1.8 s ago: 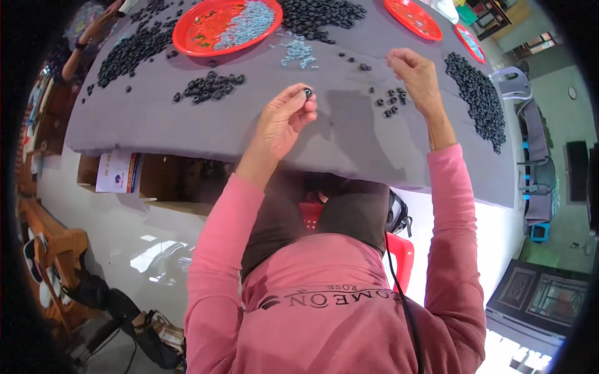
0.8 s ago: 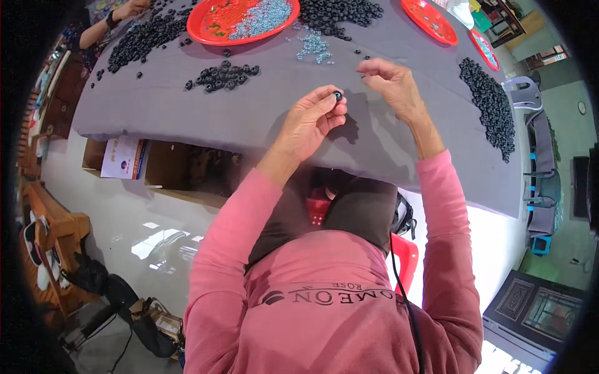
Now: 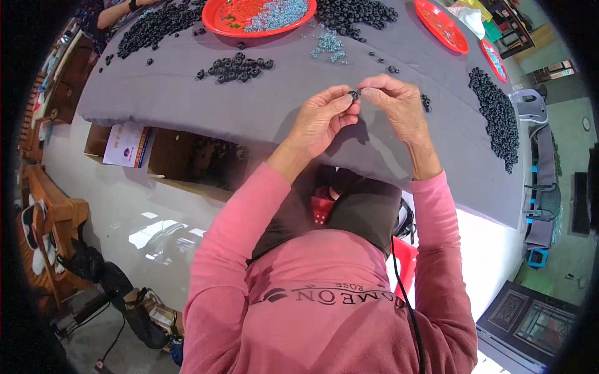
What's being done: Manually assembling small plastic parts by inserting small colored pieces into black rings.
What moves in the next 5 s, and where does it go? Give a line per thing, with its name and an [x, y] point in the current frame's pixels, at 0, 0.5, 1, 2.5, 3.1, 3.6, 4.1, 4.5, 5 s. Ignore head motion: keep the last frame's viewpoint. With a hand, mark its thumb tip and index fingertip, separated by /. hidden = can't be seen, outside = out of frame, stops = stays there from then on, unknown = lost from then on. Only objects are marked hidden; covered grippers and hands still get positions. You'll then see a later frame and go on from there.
black plastic ring: [353, 95] [355, 96] [356, 99] [354, 94] [355, 93] [354, 93] [358, 98] [361, 101] [229, 50]
left hand: [346, 96]/[351, 90] [349, 98]/[353, 92] [349, 99]/[353, 92] [346, 94]/[353, 90] [345, 93]/[352, 88] [347, 94]/[353, 87] [356, 103]/[362, 93] [359, 104]/[360, 96] [229, 50]/[230, 42]
right hand: [366, 91]/[362, 87] [364, 93]/[363, 91] [363, 92]/[365, 87] [364, 92]/[361, 84] [376, 80]/[372, 81] [366, 82]/[350, 101] [365, 94]/[361, 105] [367, 95]/[365, 107] [359, 112]/[355, 116]

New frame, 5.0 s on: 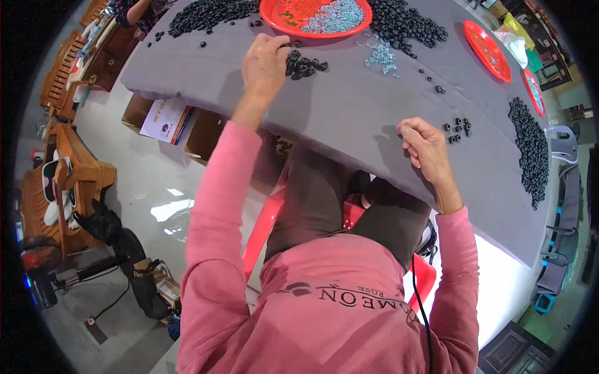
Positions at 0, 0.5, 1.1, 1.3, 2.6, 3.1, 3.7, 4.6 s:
black plastic ring: [438, 89] [438, 89] [438, 89] [440, 89] [398, 112] [396, 114] [382, 98] [386, 101]
small light blue plastic piece: hidden hidden hidden hidden hidden hidden [394, 77] [387, 100]
left hand: [286, 46]/[288, 39] [310, 65]/[310, 54] [385, 113]/[387, 102] [386, 113]/[389, 103] [390, 106]/[395, 96] [386, 109]/[391, 102] [374, 98]/[380, 92] [379, 100]/[381, 95]
right hand: [405, 126]/[400, 130] [428, 141]/[423, 145] [448, 90]/[446, 82] [442, 91]/[441, 84] [396, 119]/[395, 103] [395, 119]/[398, 106] [398, 79]/[400, 75] [396, 105]/[398, 101]

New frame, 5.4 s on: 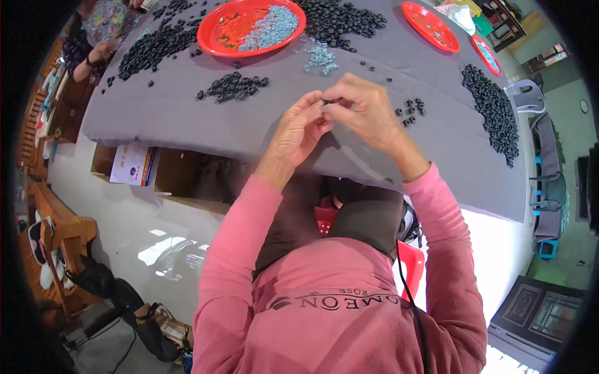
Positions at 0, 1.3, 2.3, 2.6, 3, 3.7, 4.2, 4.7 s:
black plastic ring: [326, 103] [334, 105] [333, 106] [334, 106] stops
small dark plastic cap: [389, 79] [391, 81] [355, 92] [352, 93] [342, 100] stops
left hand: [321, 101]/[324, 95] [329, 103]/[336, 102] [326, 105]/[333, 102] [327, 105]/[334, 102] [328, 105]/[334, 100] [333, 108]/[338, 103] [333, 106]/[338, 102] [329, 104]/[334, 100]
right hand: [329, 108]/[326, 98] [395, 82]/[390, 78] [361, 90]/[355, 88] [357, 91]/[350, 84] [348, 102]/[343, 95] [348, 105]/[343, 97] [343, 105]/[341, 98] [363, 85]/[357, 87]

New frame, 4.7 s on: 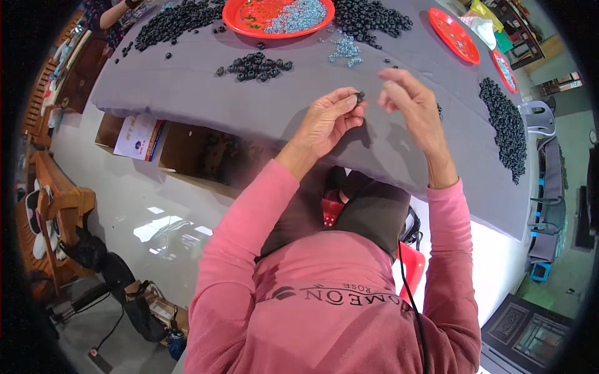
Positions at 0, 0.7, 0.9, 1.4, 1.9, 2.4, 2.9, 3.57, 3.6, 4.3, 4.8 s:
black plastic ring: [359, 96] [358, 92] [360, 96] [363, 98] [317, 70] [248, 50] hidden hidden hidden hidden hidden
small dark plastic cap: [362, 94] [360, 90] [361, 94] [341, 81] [319, 69] hidden hidden hidden hidden hidden hidden
left hand: [351, 96]/[357, 93] [351, 95]/[356, 90] [354, 96]/[359, 88] [361, 100]/[364, 92] [314, 76]/[316, 69] [243, 52]/[245, 46] [215, 27]/[174, 14] [336, 87]/[322, 62] [337, 91]/[324, 68] [331, 94]/[319, 72] [337, 94]/[325, 72]
right hand: [388, 82]/[381, 83] [372, 84]/[356, 100] [368, 90]/[363, 100] [367, 94]/[368, 101] [383, 104]/[374, 108] [382, 117]/[380, 118] [377, 119]/[373, 120] [380, 118]/[377, 120] [380, 118]/[377, 120] [368, 70]/[368, 60] [359, 65]/[359, 59]

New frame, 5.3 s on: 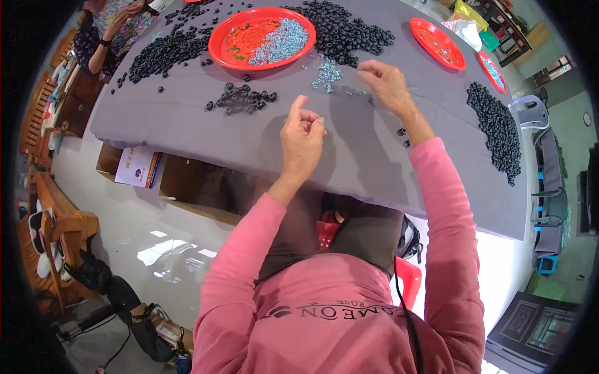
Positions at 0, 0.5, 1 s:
bunch of light blue plastic pieces: [354, 92] [340, 91] [361, 89]
right hand: [360, 75]/[362, 73] [350, 95]/[342, 85] [395, 83]/[391, 76]

